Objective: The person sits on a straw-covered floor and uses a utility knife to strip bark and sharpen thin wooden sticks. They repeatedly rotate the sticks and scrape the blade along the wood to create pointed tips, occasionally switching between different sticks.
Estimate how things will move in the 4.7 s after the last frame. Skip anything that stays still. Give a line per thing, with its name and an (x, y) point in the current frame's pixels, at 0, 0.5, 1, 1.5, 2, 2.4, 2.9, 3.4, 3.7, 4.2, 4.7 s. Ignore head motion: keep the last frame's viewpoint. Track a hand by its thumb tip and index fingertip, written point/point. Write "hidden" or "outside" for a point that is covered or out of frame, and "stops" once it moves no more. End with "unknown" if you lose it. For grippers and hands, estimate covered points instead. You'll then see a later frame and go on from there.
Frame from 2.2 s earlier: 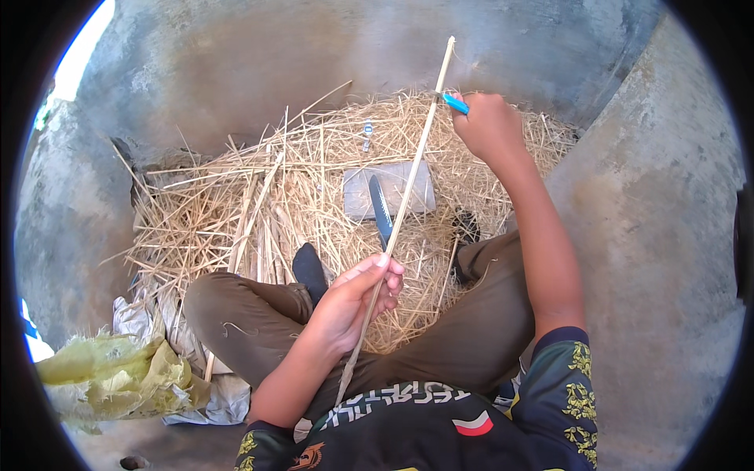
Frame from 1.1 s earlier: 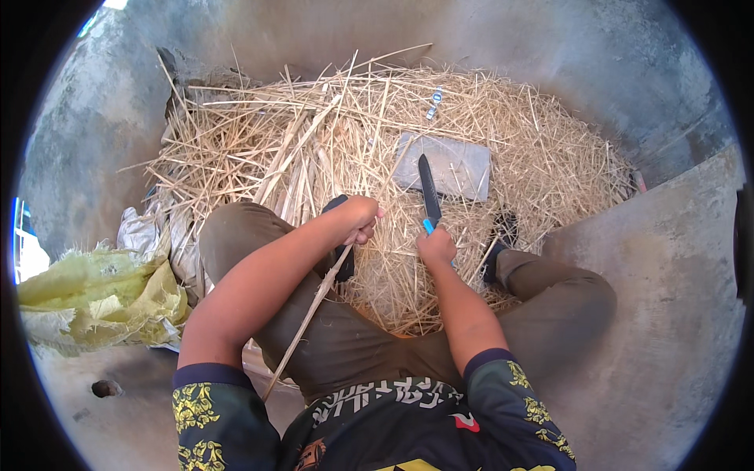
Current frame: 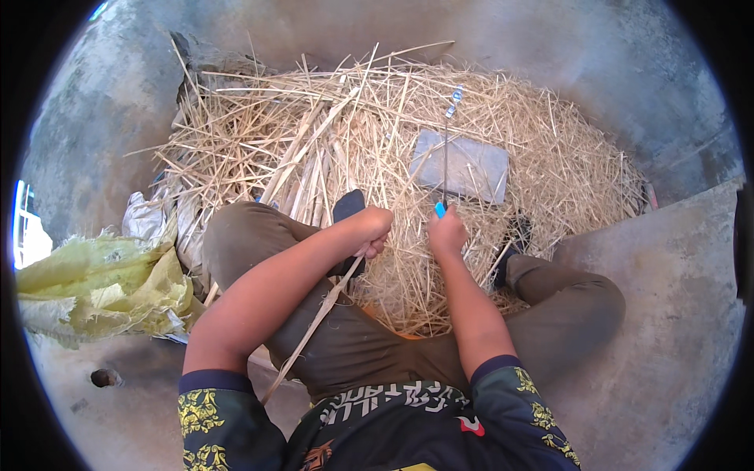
long thin bamboo stick: (359, 258) (398, 192) (442, 184) (447, 200) (466, 206) (471, 219) (453, 222) (463, 237) (447, 219) (464, 249) (464, 221)
blue utility knife: (441, 211) (489, 158) (493, 172) (485, 158) (500, 179) (526, 143) (516, 147) (549, 127) (494, 163) (575, 130) (562, 150)
large black kitchen knife: (445, 177) (454, 213) stops
left hand: (390, 211)/(386, 225) (407, 174)/(416, 188) (450, 182)/(455, 194) (448, 214)/(452, 227) (455, 226)/(458, 246) (462, 249)/(458, 267) (445, 242)/(444, 261) (454, 257)/(448, 270) (443, 241)/(437, 256) (451, 269)/(445, 282) (449, 247)/(453, 266)
right hand: (435, 214)/(448, 215) (481, 155)/(485, 167) (486, 152)/(495, 173) (496, 139)/(497, 162) (501, 158)/(507, 183) (539, 121)/(539, 144) (521, 137)/(524, 156) (553, 139)/(553, 148) (507, 156)/(511, 167) (577, 143)/(579, 148) (554, 151)/(561, 159)

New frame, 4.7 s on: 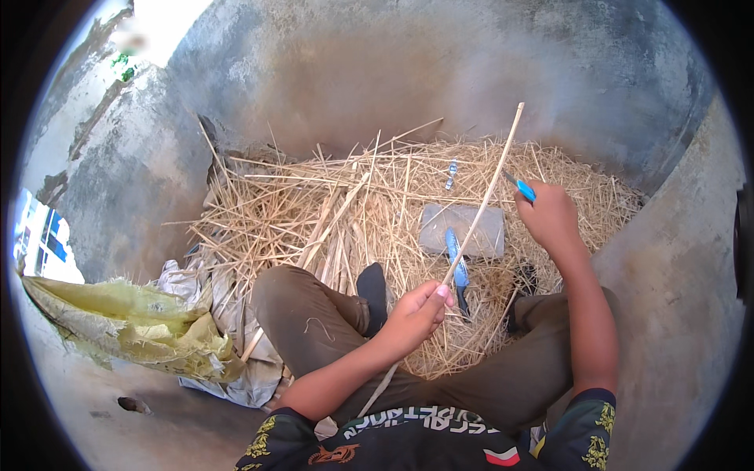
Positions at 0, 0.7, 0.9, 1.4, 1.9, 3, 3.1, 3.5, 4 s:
long thin bamboo stick: (454, 267) (449, 259) (445, 258) (439, 258) (444, 265) (415, 254) stops
blue utility knife: (528, 193) (500, 210) (499, 204) (478, 215) (493, 191) (465, 241) (453, 253) (448, 267) (447, 265)
left hand: (444, 289)/(450, 304) (438, 282)/(442, 298) (434, 278)/(436, 297) (430, 273)/(430, 301) (436, 288)/(435, 310) (429, 264)/(428, 248) (431, 265)/(428, 249) (431, 262)/(431, 260) (428, 259)/(428, 258)
right hand: (521, 195)/(530, 201) (480, 214)/(498, 209) (484, 205)/(498, 208) (472, 224)/(487, 222) (495, 192)/(510, 198) (463, 253)/(469, 234) (455, 266)/(461, 247) (448, 278)/(456, 263) (448, 277)/(459, 263)

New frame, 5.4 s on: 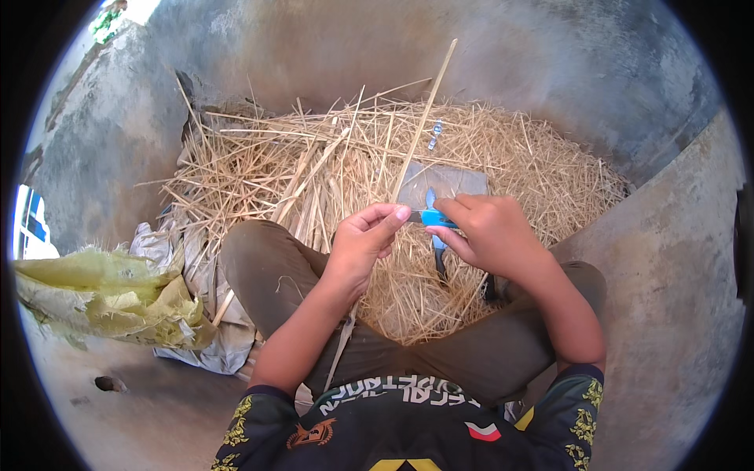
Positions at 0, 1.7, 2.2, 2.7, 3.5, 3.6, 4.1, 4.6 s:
long thin bamboo stick: (392, 204) (396, 208) (399, 207) (401, 206) (393, 217) (393, 217) (394, 219) (409, 215)
blue utility knife: (438, 219) (432, 227) (433, 225) (435, 221) (438, 214) (442, 206) (453, 193) (423, 219)
left hand: (404, 211)/(405, 214) (413, 222)/(412, 222) (412, 225)/(413, 219) (418, 226)/(416, 223) (410, 232)/(406, 238) (410, 232)/(406, 237) (411, 234)/(412, 208) (402, 222)/(410, 223)
right hand: (440, 233)/(446, 211) (437, 240)/(444, 220) (440, 239)/(444, 218) (442, 236)/(446, 215) (441, 228)/(449, 206) (445, 222)/(454, 200) (451, 202)/(466, 193) (425, 228)/(445, 219)

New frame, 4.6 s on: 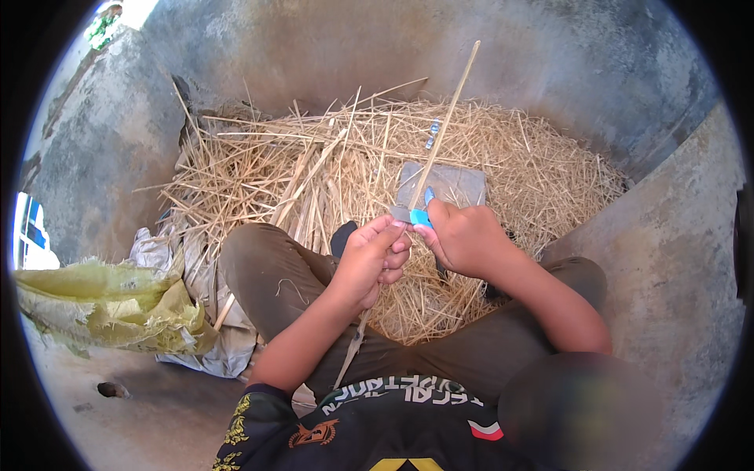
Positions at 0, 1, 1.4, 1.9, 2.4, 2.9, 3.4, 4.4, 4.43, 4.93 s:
long thin bamboo stick: (408, 215) (418, 214) (420, 213) (430, 220) (437, 222) (452, 237) (419, 217) (425, 223) (426, 225) (432, 227)
blue utility knife: (422, 219) (447, 178) (459, 166) (465, 178) (475, 174) (537, 111) (462, 158) (467, 147) (471, 143) (480, 146)
left hand: (400, 223)/(409, 224) (406, 231)/(416, 240) (405, 235)/(414, 245) (412, 247)/(421, 258) (417, 254)/(425, 268) (435, 260)/(436, 271) (413, 246)/(412, 246) (414, 243)/(425, 261) (416, 246)/(426, 263) (419, 247)/(427, 267)
right hand: (423, 228)/(443, 219) (445, 187)/(465, 186) (456, 176)/(473, 178) (464, 183)/(481, 183) (474, 174)/(491, 178) (535, 115)/(536, 136) (464, 160)/(479, 167) (468, 150)/(480, 161) (472, 145)/(484, 158) (484, 150)/(494, 163)

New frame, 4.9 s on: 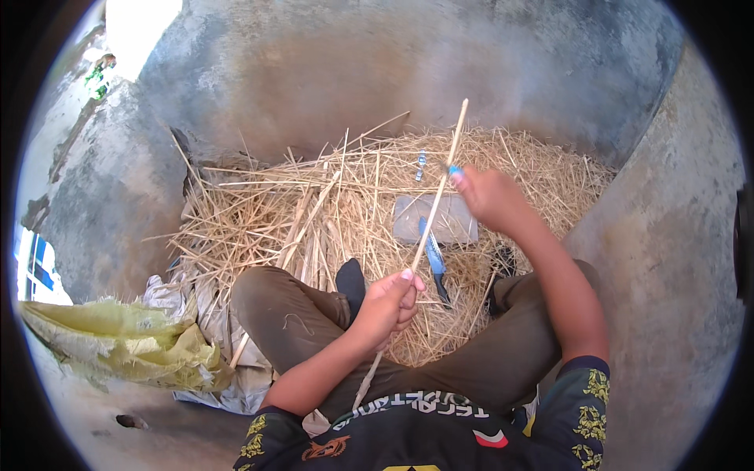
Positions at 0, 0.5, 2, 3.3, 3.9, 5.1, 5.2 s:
long thin bamboo stick: (419, 253) (430, 265) (462, 261) (408, 236) (396, 232) (362, 195) (375, 163)
blue utility knife: (456, 172) (484, 140) (542, 155) (446, 171) (426, 179) (427, 289) (427, 289)
left hand: (409, 273)/(419, 290) (417, 282)/(423, 302) (433, 283)/(445, 303) (402, 261)/(410, 271) (391, 255)/(401, 270) (383, 214)/(369, 205) (366, 173)/(328, 155)
right hand: (459, 175)/(472, 186) (484, 143)/(495, 161) (526, 125)/(521, 130) (448, 178)/(459, 188) (430, 186)/(444, 192) (394, 266)/(404, 265) (397, 243)/(407, 244)

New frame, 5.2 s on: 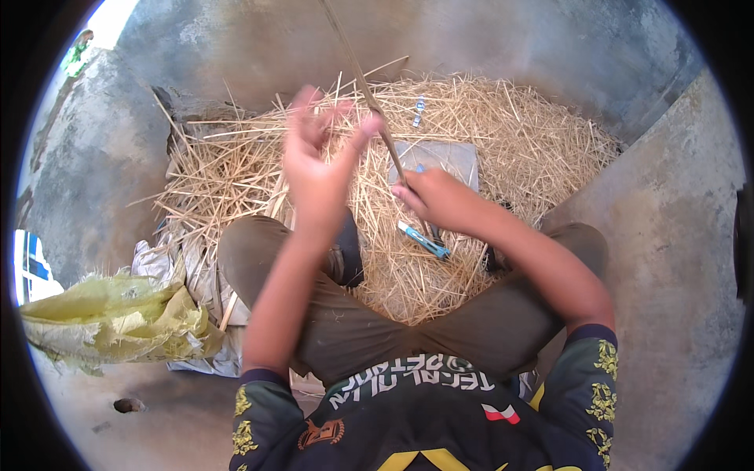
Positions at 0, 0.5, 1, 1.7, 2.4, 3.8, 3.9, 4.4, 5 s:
long thin bamboo stick: (372, 104) (296, 41) (313, 29) (274, 15) (338, 36) (363, 59) (368, 58) (370, 63) hidden
large black kitchen knife: (434, 230) (434, 230) (432, 202) (439, 213) (440, 143) (488, 77) (499, 80) (495, 108) (439, 137)
left hand: (366, 111)/(319, 92) outside outside (230, 7)/(287, 39) (303, 18)/(339, 53) outside/(298, 14) outside/(308, 18) outside/(316, 8) outside/(384, 45)
right hand: (396, 192)/(405, 193) (421, 184)/(428, 187) (433, 229)/(446, 225) (437, 217)/(436, 221) (443, 155)/(449, 169) (468, 120)/(461, 136) (470, 134)/(459, 147) (477, 163)/(470, 177) (455, 175)/(450, 189)

